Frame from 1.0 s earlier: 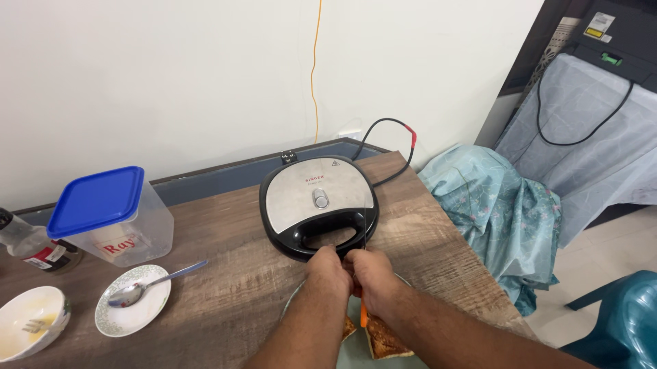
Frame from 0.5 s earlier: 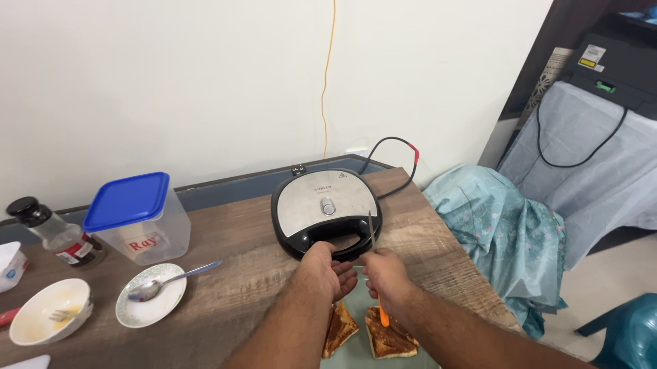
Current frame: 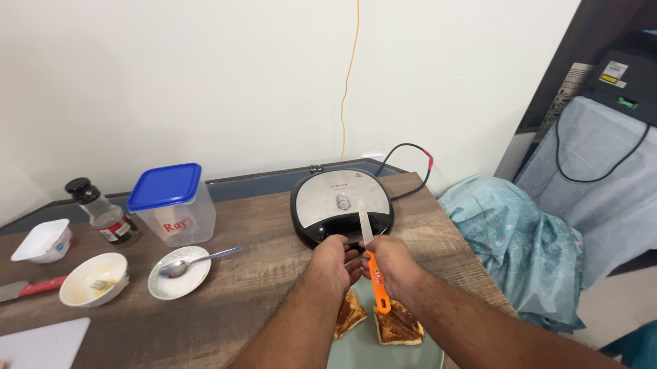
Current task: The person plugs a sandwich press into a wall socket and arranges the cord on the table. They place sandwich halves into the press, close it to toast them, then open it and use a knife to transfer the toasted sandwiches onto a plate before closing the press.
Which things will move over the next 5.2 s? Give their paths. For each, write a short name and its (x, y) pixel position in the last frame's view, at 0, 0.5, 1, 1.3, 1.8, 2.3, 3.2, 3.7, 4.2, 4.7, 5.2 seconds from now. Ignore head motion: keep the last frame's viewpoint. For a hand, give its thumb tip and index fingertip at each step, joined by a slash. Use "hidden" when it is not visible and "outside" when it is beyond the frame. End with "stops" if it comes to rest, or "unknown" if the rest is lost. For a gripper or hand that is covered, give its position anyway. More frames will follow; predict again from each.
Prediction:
orange-handled knife: (372, 256) (361, 254) (315, 270) (299, 273) (334, 269) (356, 273) (286, 281) (224, 314) (175, 356) outside outside
left hand: (344, 238)/(351, 245) (358, 243)/(360, 246) (320, 268)/(318, 260) (310, 272)/(307, 267) (342, 272)/(341, 270) (356, 282)/(348, 271) (302, 279)/(301, 274) (257, 312)/(258, 301) (214, 357)/(213, 344) outside/(201, 365) (184, 316)/(184, 311)
right hand: (367, 246)/(361, 244) (359, 242)/(354, 242) (322, 253)/(318, 253) (310, 253)/(307, 253) (347, 251)/(344, 249) (357, 252)/(355, 251) (309, 252)/(307, 254) (261, 301)/(262, 294) (214, 342)/(217, 338) (199, 362)/(207, 361) (261, 296)/(268, 287)

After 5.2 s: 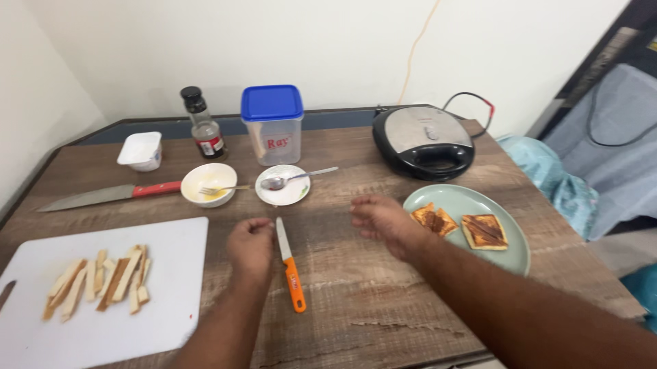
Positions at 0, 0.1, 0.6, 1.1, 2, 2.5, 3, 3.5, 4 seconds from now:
left hand: (272, 226)/(271, 222) (271, 210)/(269, 211) (225, 183)/(226, 184) (277, 217)/(274, 218) (226, 243)/(225, 233) (237, 257)/(234, 235) (118, 289)/(129, 267) outside outside
right hand: (353, 208)/(351, 204) (371, 192)/(369, 189) (446, 163)/(438, 159) (524, 168)/(506, 169) (566, 210)/(540, 202) outside/(640, 180) outside/(621, 179) outside/(655, 175) outside

